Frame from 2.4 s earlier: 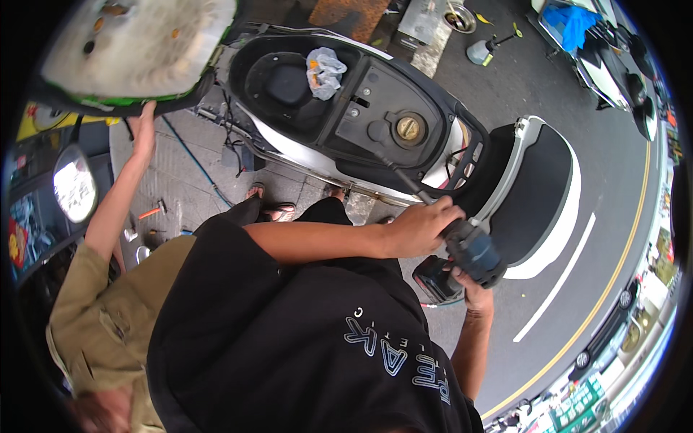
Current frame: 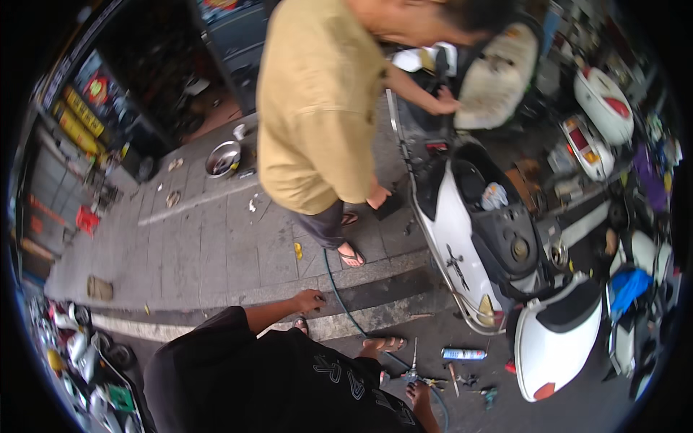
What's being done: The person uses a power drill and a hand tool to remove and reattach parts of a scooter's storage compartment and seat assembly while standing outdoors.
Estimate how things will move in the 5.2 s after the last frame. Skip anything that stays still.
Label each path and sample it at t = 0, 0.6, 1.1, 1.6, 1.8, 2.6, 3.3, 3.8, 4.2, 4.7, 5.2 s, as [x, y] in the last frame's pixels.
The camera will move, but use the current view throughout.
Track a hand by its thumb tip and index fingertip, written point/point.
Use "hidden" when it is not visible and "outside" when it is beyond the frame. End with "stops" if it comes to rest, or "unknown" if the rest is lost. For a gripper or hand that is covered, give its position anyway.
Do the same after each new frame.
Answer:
long rod tool with black and yellow handle: hidden hidden hidden hidden hidden hidden outside outside outside outside [319, 9]
small metal socket: [321, 298] [221, 318] [208, 243] [206, 184] [218, 127] hidden hidden hidden hidden hidden outside
left hand: [324, 308]/[323, 305] [215, 308]/[220, 307] [220, 316]/[223, 318] [207, 179]/[209, 181] [220, 126]/[222, 128] [256, 108]/[256, 111] [277, 70]/[279, 74] [305, 32]/[306, 35] outside outside outside
right hand: [420, 378]/[416, 378] [291, 264]/[294, 261] [258, 201]/[261, 203] [285, 163]/[288, 165] [304, 145]/[307, 149] outside outside outside outside outside [312, 7]/[317, 7]

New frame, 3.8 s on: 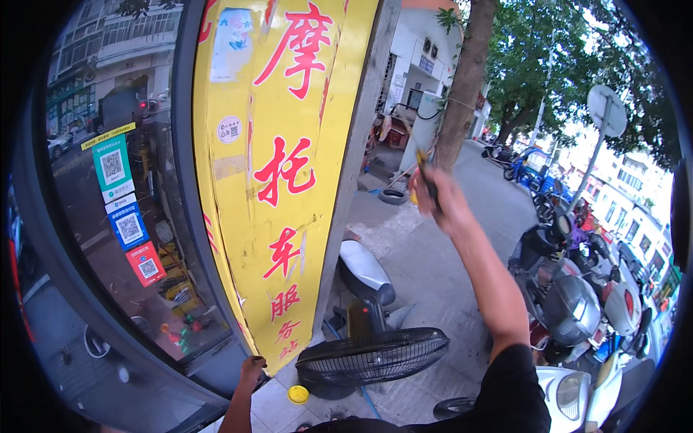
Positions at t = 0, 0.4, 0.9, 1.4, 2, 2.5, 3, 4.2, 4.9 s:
long rod tool with black and yellow handle: [427, 179] [435, 267] [408, 331] [374, 385] outside outside outside outside hidden
left hand: [263, 359]/[264, 359] [312, 271]/[318, 274] [372, 231]/[368, 211] [253, 265]/[263, 267] [243, 382]/[245, 384] [287, 393]/[289, 396] [290, 322]/[292, 324] [288, 403]/[285, 404] outside
right hand: [427, 167]/[424, 183] [442, 310]/[445, 309] [417, 383]/[426, 378] [403, 426]/[412, 415] outside outside outside outside unknown

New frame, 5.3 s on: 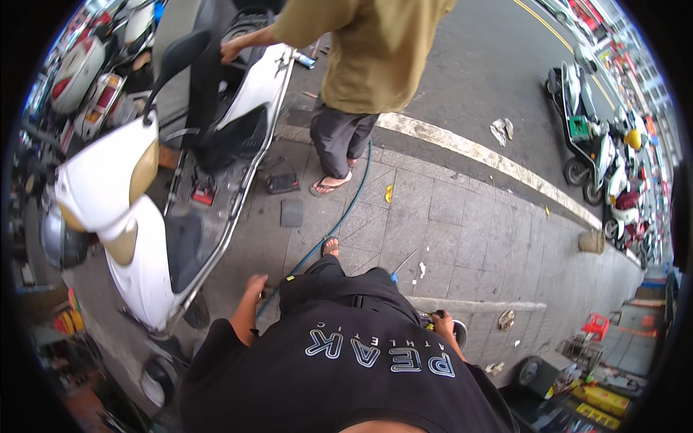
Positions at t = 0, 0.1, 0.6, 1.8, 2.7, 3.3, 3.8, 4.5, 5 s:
scooter seat: [186, 54] [186, 54] [186, 54] [186, 54] [221, 76] [152, 79] [161, 106] [159, 98] [162, 91]
long rod tool with black and yellow handle: [435, 315] [445, 307] [474, 229] [397, 16] outside [222, 3] [205, 94] [203, 95] [224, 49]
small metal socket: hidden hidden hidden hidden [269, 55] [202, 43] [176, 68] [174, 57] [183, 49]
left hand: [267, 275]/[267, 279] [271, 233]/[272, 237] [326, 177]/[326, 183] [410, 128]/[410, 132] [250, 56]/[258, 56] [171, 44]/[176, 46] [143, 66]/[147, 77] [149, 59]/[149, 66] [161, 46]/[153, 65]
right hand: [433, 314]/[438, 310] [442, 305]/[446, 303] [471, 227]/[472, 228] [403, 14]/[400, 14] outside outside/[220, 2] [205, 90]/[202, 94] [202, 87]/[200, 91] [216, 28]/[224, 28]

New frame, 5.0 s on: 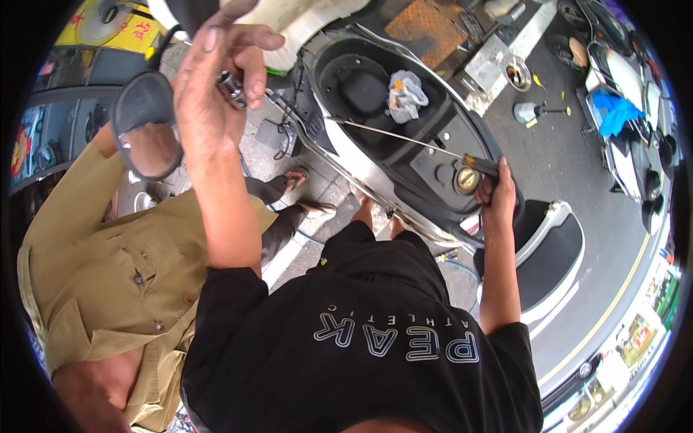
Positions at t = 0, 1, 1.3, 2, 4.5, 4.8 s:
cordless impact drill: [419, 267] [419, 267] [419, 267] [419, 267] [484, 324] [490, 314]
scooter seat: [287, 22] [465, 128] [433, 139] [420, 126] [414, 128] [462, 107]
long rod tool with black and yellow handle: [444, 152] [444, 287] [439, 301] [423, 284] hidden hidden
small metal socket: [232, 90] [390, 201] [385, 203] [334, 269] [407, 203] [387, 188]
left hand: [205, 34]/[249, 4] [406, 179]/[415, 176] [398, 188]/[404, 188] [348, 261]/[348, 262] [417, 189]/[419, 192] [396, 157]/[409, 171]
right hand: [503, 159]/[492, 172] [458, 290]/[449, 289] [445, 307]/[440, 304] [429, 285]/[423, 283] [481, 322]/[479, 307] [489, 313]/[484, 295]

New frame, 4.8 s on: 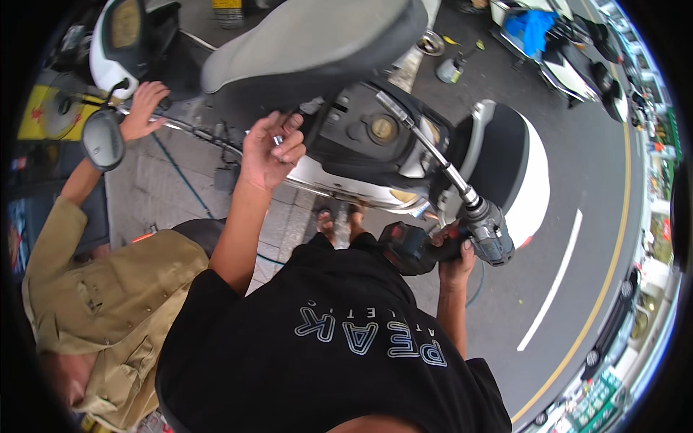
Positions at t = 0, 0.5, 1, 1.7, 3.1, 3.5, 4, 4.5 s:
cordless impact drill: [466, 236] [361, 130] [300, 94] [238, 107] [290, 103] [353, 191] [396, 264] [402, 264]
scooter seat: [314, 49] [200, 40] [193, 42] [165, 63] [169, 63] [169, 25] stops
small metal socket: [278, 141] [178, 106] hidden hidden hidden [248, 192] [315, 227] [358, 247]
left hand: [275, 112]/[290, 117] [175, 75]/[192, 62] [173, 75]/[190, 59] [150, 92]/[165, 71] [169, 118]/[176, 108] [238, 179]/[242, 176] [343, 255]/[345, 250] [359, 251]/[362, 249]
right hand: [467, 238]/[455, 225] [355, 121]/[354, 130] [294, 88]/[297, 93] [252, 109]/[249, 97] [284, 99]/[286, 103] [345, 198]/[341, 194] [381, 266]/[379, 265] [399, 260]/[395, 262]

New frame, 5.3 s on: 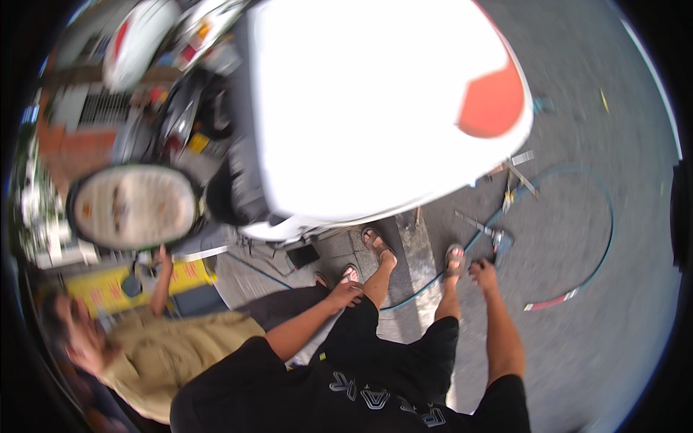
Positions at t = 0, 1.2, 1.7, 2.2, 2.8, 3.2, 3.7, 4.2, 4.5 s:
scooter seat: [135, 208] [134, 216] [139, 215] [128, 212] [129, 220] [130, 215] [128, 220] [130, 219] [133, 224]
left hand: [363, 288]/[364, 286] [140, 251]/[142, 257] [128, 247]/[125, 253] [131, 252]/[124, 257] [109, 240]/[106, 249] [122, 247]/[115, 257] [116, 249]/[110, 259] [115, 248]/[108, 254] [118, 256]/[116, 261]
right hand: [473, 262]/[473, 261] [321, 137]/[346, 140] [344, 131]/[362, 136] [351, 131]/[362, 137] [351, 128]/[357, 135] [351, 132]/[362, 139] [350, 129]/[358, 136] [353, 122]/[353, 129] [349, 128]/[358, 133]

